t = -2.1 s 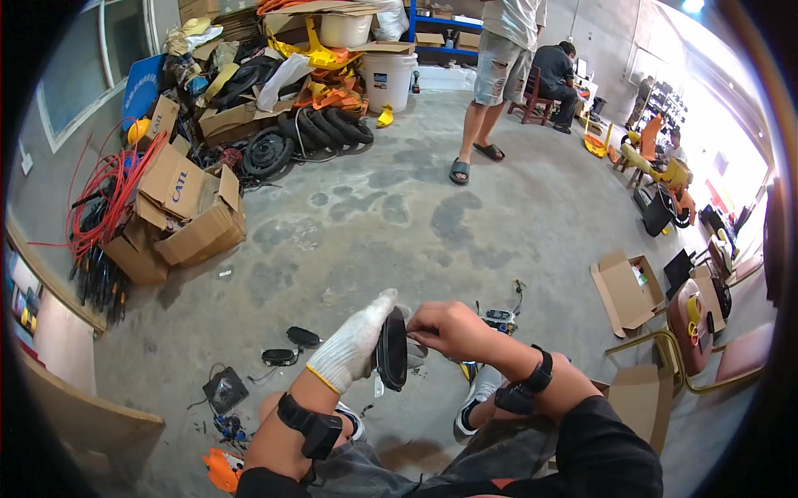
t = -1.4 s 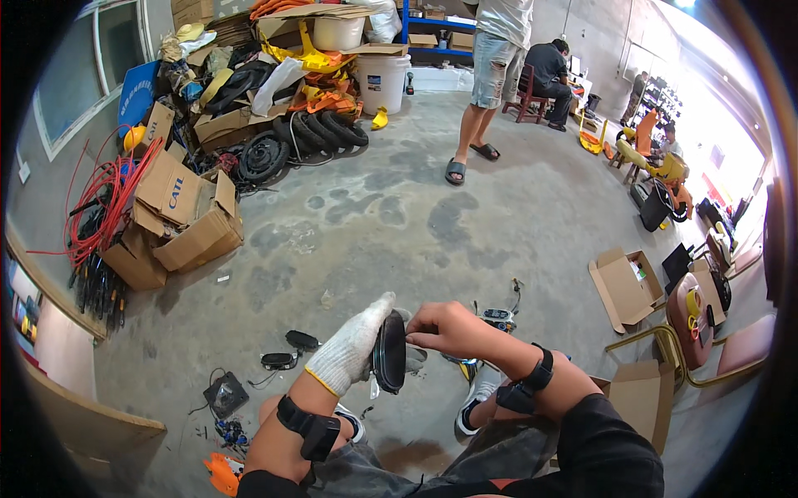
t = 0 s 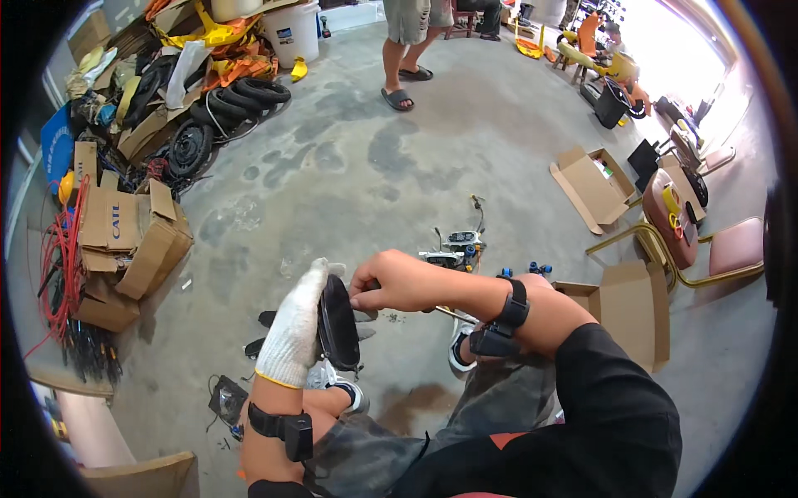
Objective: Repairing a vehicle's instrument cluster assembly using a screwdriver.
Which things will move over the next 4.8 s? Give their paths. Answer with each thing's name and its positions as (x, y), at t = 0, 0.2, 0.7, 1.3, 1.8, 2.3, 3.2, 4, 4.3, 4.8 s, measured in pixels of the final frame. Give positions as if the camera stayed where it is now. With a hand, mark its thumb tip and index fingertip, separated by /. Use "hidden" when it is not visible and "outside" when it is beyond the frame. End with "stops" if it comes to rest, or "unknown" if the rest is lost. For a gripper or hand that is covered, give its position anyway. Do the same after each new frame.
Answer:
instrument cluster with display and cable: (333, 326) (328, 326) (337, 327) (347, 327) (339, 321) (344, 328) (359, 367) (311, 358) (318, 355) (331, 352)
black oval cluster cover: (339, 322) (335, 321) (345, 317) (352, 320) (345, 313) (348, 330) hidden (316, 355) (319, 349) (324, 339)
red and black screwdriver: (446, 311) (438, 312) (418, 314) (422, 302) (417, 302) (413, 303) (419, 351) (340, 306) (368, 331) (372, 290)
left hand: (318, 259)/(343, 270) (315, 258)/(344, 273) (323, 256)/(348, 274) (333, 257)/(355, 272) (324, 259)/(348, 274) (336, 261)/(346, 255) (358, 362)/(346, 320) (274, 297)/(302, 307) (292, 292)/(304, 277) (291, 258)/(317, 255)
right hand: (358, 302)/(360, 298) (361, 303)/(359, 297) (376, 299)/(368, 292) (369, 294)/(371, 293) (373, 301)/(366, 290) (356, 284)/(362, 291) (355, 323)/(355, 326) (322, 320)/(321, 310) (314, 297)/(322, 305) (341, 286)/(346, 283)

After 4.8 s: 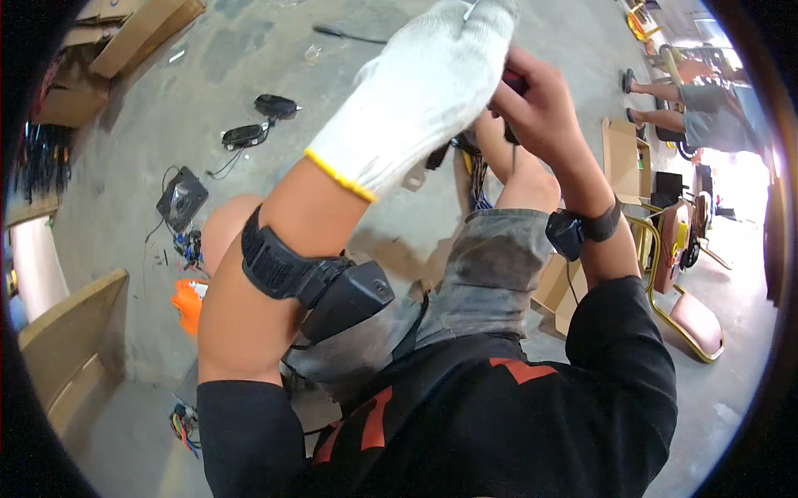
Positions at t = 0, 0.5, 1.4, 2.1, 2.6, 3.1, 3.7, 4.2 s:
instrument cluster with display and cable: (439, 152) (433, 129) (409, 172) (362, 135) (330, 95) (414, 106) (463, 124) (463, 114)
black oval cluster cover: (435, 130) (448, 119) hidden (371, 129) (341, 82) (429, 106) (473, 126) (465, 127)
red and black screwdriver: (512, 106) (479, 75) (517, 151) (426, 195) (430, 172) (543, 121) (592, 147) (651, 107)
left hand: (501, 0)/(489, 25) (452, 55)/(450, 44) (516, 63)/(497, 59) outside/(359, 16) outside/(344, 14) outside/(494, 36) outside/(521, 36) (519, 38)/(519, 22)
right hand: (474, 78)/(476, 80) (478, 115)/(474, 93) (472, 101)/(479, 114) (418, 163)/(419, 168) (428, 143)/(429, 148) (524, 39)/(503, 42) (568, 73)/(573, 58) (692, 86)/(683, 52)

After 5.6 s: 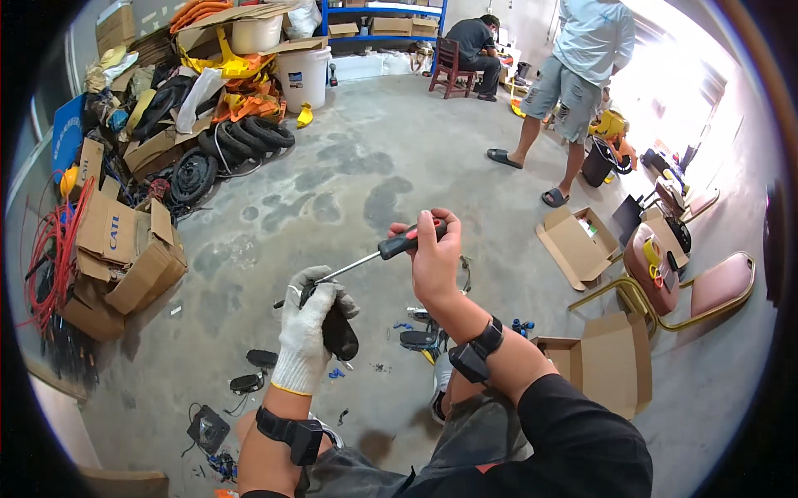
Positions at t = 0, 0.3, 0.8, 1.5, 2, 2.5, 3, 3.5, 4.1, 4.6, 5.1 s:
instrument cluster with display and cable: (332, 324) (334, 330) (324, 321) (323, 326) (326, 323) (297, 314) (296, 304) (303, 304) (307, 318) (304, 306) (304, 322)
black oval cluster cover: (338, 330) (341, 337) (330, 329) (330, 333) (333, 331) hidden hidden hidden (318, 358) stops
red and black screwdriver: (399, 244) (404, 252) (402, 247) (404, 254) (403, 252) (396, 266) (381, 276) (384, 275) (391, 278) (400, 271) (393, 268)
left hand: (329, 287)/(325, 272) (334, 292)/(330, 278) (323, 284)/(316, 269) (319, 289)/(317, 271) (321, 288)/(316, 269) (313, 306)/(308, 288) (311, 301)/(307, 287) (316, 302)/(312, 287) (318, 305)/(313, 290) (321, 300)/(317, 281) (318, 302)/(312, 283)
right hand: (427, 212)/(429, 210) (430, 226)/(437, 217) (420, 242)/(447, 214) (421, 247)/(448, 219) (417, 248)/(444, 220) (430, 241)/(415, 252) (410, 242)/(403, 273) (414, 243)/(402, 251) (422, 265)/(418, 234) (435, 256)/(431, 224) (431, 249)/(420, 230)

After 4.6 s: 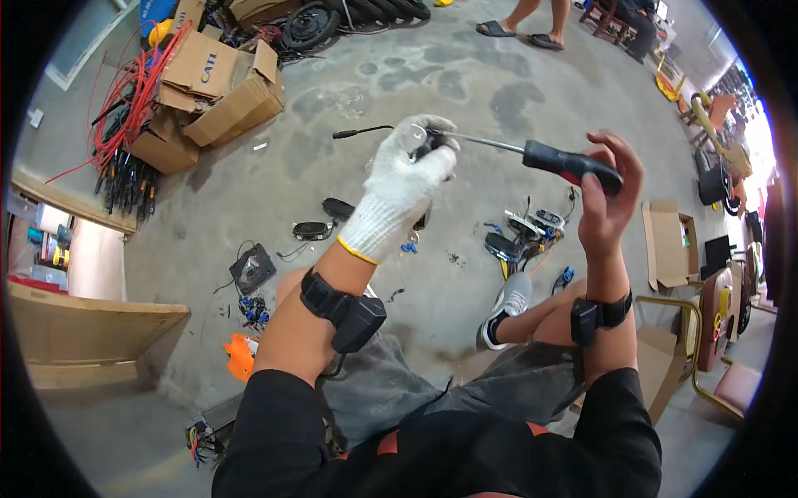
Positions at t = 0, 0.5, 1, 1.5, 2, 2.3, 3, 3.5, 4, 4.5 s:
instrument cluster with display and cable: (426, 156) (421, 172) (426, 187) (424, 189) (426, 191) (424, 191) (421, 191) (422, 197) stops
red and black screwdriver: (549, 158) (544, 151) (544, 168) (547, 168) (543, 162) (549, 163) (530, 154) (528, 162) (535, 160) (548, 158)
right hand: (592, 158)/(597, 125) (593, 150)/(584, 125) (599, 169)/(605, 133) (596, 180)/(599, 138) (597, 167)/(587, 141) (581, 172)/(593, 139) (569, 151)/(558, 138) (566, 155)/(557, 145) (578, 148)/(565, 139) (590, 156)/(598, 123)

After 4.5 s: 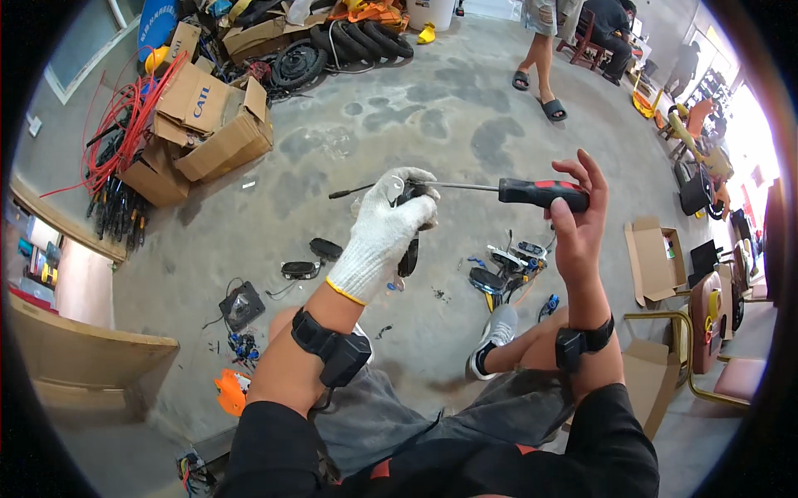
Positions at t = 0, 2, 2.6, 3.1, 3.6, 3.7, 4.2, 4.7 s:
instrument cluster with display and cable: (409, 237) (423, 207) (366, 268) (329, 279) (393, 250) (405, 247) (443, 228) (419, 239)
black oval cluster cover: (409, 254) hidden (360, 248) (346, 240) (397, 251) (407, 253) (459, 252) (476, 218)
red and black screwdriver: (524, 192) (486, 220) (459, 342) (448, 329) (457, 290) (472, 281) (485, 251) (507, 239)
left hand: (428, 203)/(427, 184) (444, 213)/(444, 179) (349, 186)/(359, 194) (329, 182)/(344, 192) (395, 184)/(403, 193) (402, 179)/(413, 190) (428, 164)/(464, 160) (375, 180)/(405, 184)
right hand: (563, 186)/(570, 154) (472, 210)/(470, 218) (454, 312)/(453, 318) (446, 299)/(444, 306) (433, 257)/(432, 252) (434, 244)/(434, 230) (453, 266)/(480, 239) (482, 252)/(488, 224)

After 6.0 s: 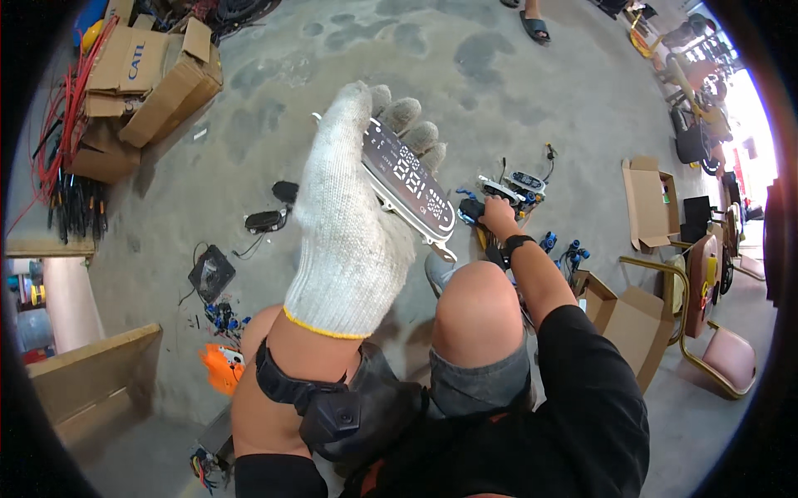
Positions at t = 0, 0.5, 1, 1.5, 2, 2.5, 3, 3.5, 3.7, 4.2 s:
instrument cluster with display and cable: (407, 179) (540, 203) (536, 125) (525, 186) (529, 185) stops
left hand: (351, 99)/(390, 99) (517, 103)/(553, 134) (450, 110)/(457, 127) (353, 113)/(383, 126) (491, 117)/(490, 116) (298, 175)/(307, 169) (260, 231)/(267, 238) (261, 213)/(265, 219) (267, 213)/(266, 223) (278, 222)/(278, 228)
right hand: (483, 219)/(489, 201) (540, 206)/(527, 172) (553, 142)/(554, 139) (532, 196)/(535, 193) (545, 254)/(550, 252) (546, 338)/(550, 342) (534, 375)/(536, 382) (544, 385)/(547, 397) (540, 380)/(542, 392) (537, 385)/(541, 397)

